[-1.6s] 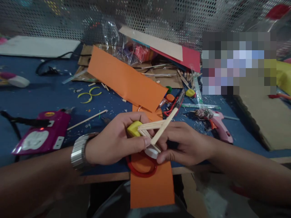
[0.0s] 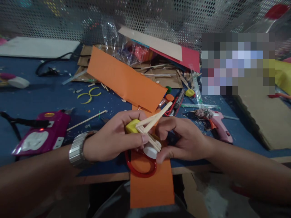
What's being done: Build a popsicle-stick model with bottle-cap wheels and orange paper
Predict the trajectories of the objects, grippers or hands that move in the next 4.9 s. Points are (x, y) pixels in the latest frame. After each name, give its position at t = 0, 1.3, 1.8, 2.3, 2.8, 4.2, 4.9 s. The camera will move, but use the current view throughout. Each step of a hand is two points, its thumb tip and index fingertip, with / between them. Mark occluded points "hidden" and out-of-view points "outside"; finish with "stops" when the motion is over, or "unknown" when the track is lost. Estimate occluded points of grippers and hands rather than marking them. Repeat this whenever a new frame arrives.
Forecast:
left hand: (156, 140)/(148, 134) (154, 138)/(149, 133) (153, 138)/(147, 132) (154, 141)/(148, 137) (155, 141)/(149, 136) (157, 146)/(150, 136) (157, 146)/(151, 141)
right hand: (156, 169)/(165, 145) (158, 147)/(161, 151) (163, 142)/(165, 144) (162, 130)/(162, 128) (159, 160)/(155, 148) (156, 160)/(159, 152) (155, 154)/(162, 155)

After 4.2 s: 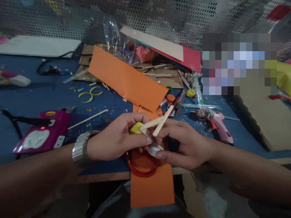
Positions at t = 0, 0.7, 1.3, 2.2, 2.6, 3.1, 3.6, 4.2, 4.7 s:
left hand: (158, 145)/(151, 135) (158, 146)/(153, 140) (157, 140)/(154, 134) (156, 146)/(149, 137) (158, 140)/(151, 133) (158, 141)/(151, 134) (158, 138)/(152, 135) (157, 143)/(153, 137) (155, 140)/(152, 135)
right hand: (157, 159)/(160, 152) (156, 153)/(164, 155) (157, 162)/(159, 147) (152, 171)/(165, 157) (162, 151)/(160, 147) (159, 142)/(160, 147) (162, 144)/(159, 146) (159, 142)/(163, 152) (159, 140)/(162, 150)

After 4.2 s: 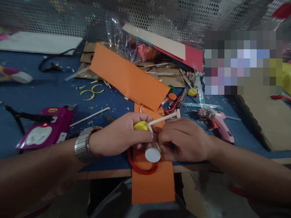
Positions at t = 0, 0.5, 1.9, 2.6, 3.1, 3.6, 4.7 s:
popsicle-stick scooter model with bottle-cap wheels: (151, 129) (151, 129) (151, 129) (153, 129) (153, 133) (150, 139) (163, 131)
left hand: (159, 141)/(154, 134) (157, 138)/(154, 133) (161, 141)/(153, 134) (157, 141)/(154, 131) (158, 145)/(150, 133) (159, 142)/(150, 133) (158, 141)/(163, 127)
right hand: (161, 140)/(164, 150) (160, 138)/(164, 147) (161, 142)/(165, 145) (162, 138)/(159, 132) (161, 144)/(160, 140) (162, 134)/(164, 127) (168, 127)/(169, 128)

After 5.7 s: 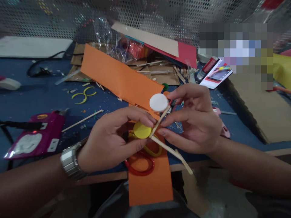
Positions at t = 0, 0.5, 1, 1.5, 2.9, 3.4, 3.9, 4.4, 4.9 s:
popsicle-stick scooter model with bottle-cap wheels: (155, 130) (155, 129) (154, 128) (153, 126) (152, 125) (153, 124) (153, 128) (154, 128) (153, 125)
left hand: (151, 141)/(155, 127) (152, 140)/(154, 126) (150, 138)/(153, 124) (150, 135)/(149, 122) (153, 135)/(150, 119) (148, 134)/(151, 122) (146, 134)/(153, 128) (148, 134)/(153, 129) (147, 133)/(153, 126)
right hand: (160, 127)/(162, 125) (159, 128)/(162, 131) (163, 136)/(163, 137) (161, 131)/(159, 120) (168, 119)/(167, 115) (172, 130)/(162, 132) (163, 131)/(154, 134) (161, 130)/(154, 134) (164, 128)/(156, 134)

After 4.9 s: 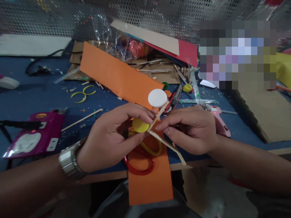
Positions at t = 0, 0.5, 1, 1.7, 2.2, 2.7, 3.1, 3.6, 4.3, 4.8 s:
popsicle-stick scooter model with bottle-cap wheels: (152, 125) (153, 126) (153, 126) (154, 123) (153, 122) (153, 123) (152, 123) (149, 118) (137, 105) (149, 114)
left hand: (147, 132)/(152, 125) (147, 132)/(153, 126) (146, 132)/(153, 126) (144, 129)/(154, 126) (144, 128)/(154, 124) (144, 129)/(153, 124) (145, 131)/(153, 123) (149, 126)/(146, 115) (132, 107)/(142, 107) (145, 118)/(148, 115)
right hand: (164, 128)/(156, 133) (161, 128)/(153, 134) (163, 131)/(157, 136) (155, 130)/(156, 133) (148, 135)/(155, 130) (150, 133)/(158, 132) (150, 135)/(158, 133) (166, 116)/(172, 119) (169, 98)/(175, 87) (155, 123)/(156, 120)

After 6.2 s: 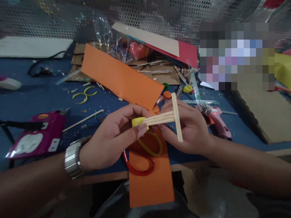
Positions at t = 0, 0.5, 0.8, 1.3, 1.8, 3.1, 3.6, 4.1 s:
popsicle-stick scooter model with bottle-cap wheels: (155, 121) (154, 118) (155, 118) (156, 121) (157, 130) (158, 127) (154, 120) (158, 123)
left hand: (151, 126)/(152, 120) (151, 124)/(151, 118) (151, 125)/(151, 119) (153, 128)/(154, 121) (152, 133)/(154, 124) (154, 131)/(155, 124) stops
right hand: (160, 125)/(159, 126) (163, 125)/(162, 127) (161, 124)/(161, 125) (162, 122)/(163, 123) (159, 128)/(164, 131) (161, 126)/(164, 131) (169, 125)/(169, 125) (163, 123)/(163, 128)

